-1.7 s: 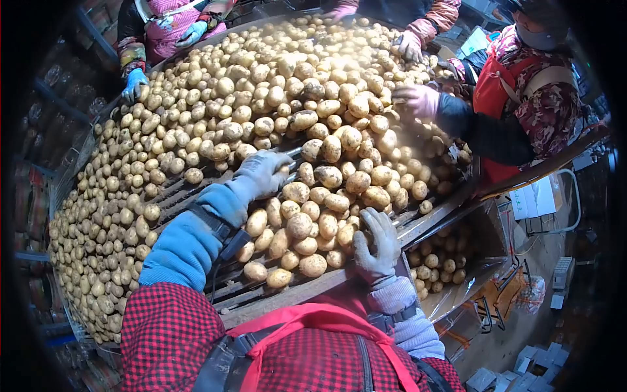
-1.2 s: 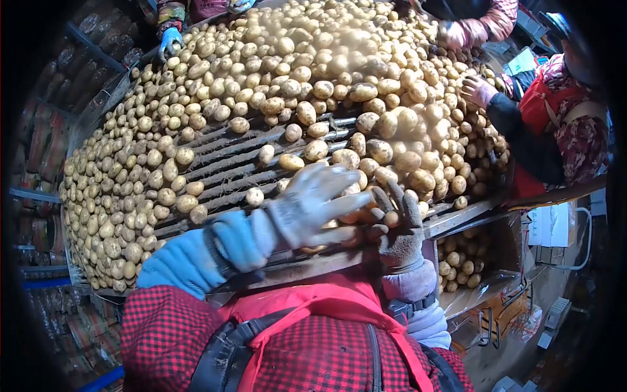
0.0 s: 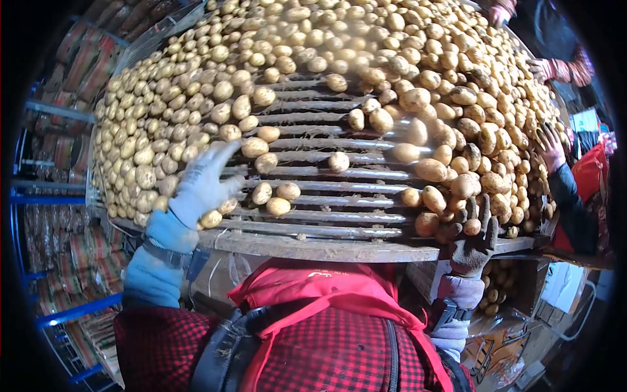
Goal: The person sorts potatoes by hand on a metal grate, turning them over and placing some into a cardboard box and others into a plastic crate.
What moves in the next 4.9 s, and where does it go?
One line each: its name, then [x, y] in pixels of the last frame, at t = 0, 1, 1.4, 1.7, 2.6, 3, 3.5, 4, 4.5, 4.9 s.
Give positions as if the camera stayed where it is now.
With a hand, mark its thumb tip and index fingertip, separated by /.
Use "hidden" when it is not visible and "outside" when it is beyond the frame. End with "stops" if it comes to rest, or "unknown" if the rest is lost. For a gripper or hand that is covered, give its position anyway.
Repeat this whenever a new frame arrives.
small round potato: [472, 226] [388, 165] [389, 160] [392, 155] [402, 157] [402, 158] [400, 158] [373, 153] [379, 154] [377, 150]
round yellow potato: hidden hidden [325, 129] [367, 171] [367, 171] [367, 171] [367, 171] [367, 171] hidden hidden
left hand: [238, 178]/[235, 139] [245, 80]/[229, 74] [296, 57]/[289, 41] [295, 45]/[282, 29] [293, 84]/[291, 62] [283, 67]/[285, 53] [294, 64]/[290, 58] [308, 90]/[297, 61] [261, 64]/[248, 46] [269, 50]/[263, 32]
right hand: [476, 226]/[492, 208] [411, 141]/[384, 129] [408, 139]/[385, 126] [409, 137]/[385, 126] [409, 146]/[399, 125] [421, 142]/[400, 127] [399, 152]/[397, 125] [404, 128]/[379, 116] stops

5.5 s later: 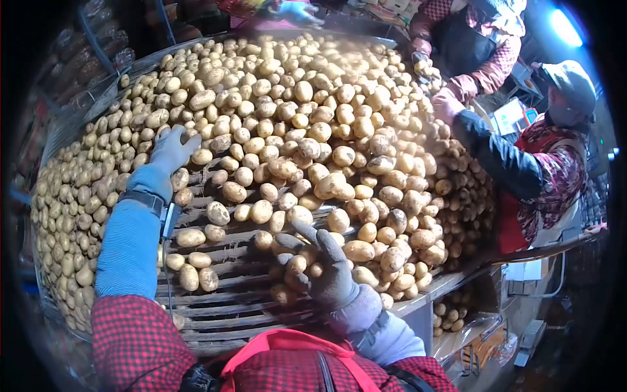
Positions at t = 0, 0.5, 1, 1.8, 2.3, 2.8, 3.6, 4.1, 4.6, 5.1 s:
left hand: [201, 142]/[186, 130] [216, 167]/[213, 145] [184, 128]/[180, 115] [218, 131]/[203, 118] [240, 215]/[241, 190] [218, 147]/[213, 135] [226, 175]/[222, 151] [227, 172]/[214, 142] [207, 163]/[192, 129] [142, 163]/[137, 143]
right hand: [328, 234]/[295, 225] [327, 228]/[299, 219] [329, 228]/[300, 221] [330, 231]/[296, 222] [336, 228]/[303, 218] [336, 230]/[299, 220] [346, 226]/[307, 214] [342, 230]/[305, 216] [331, 241]/[307, 216] [335, 226]/[308, 214]

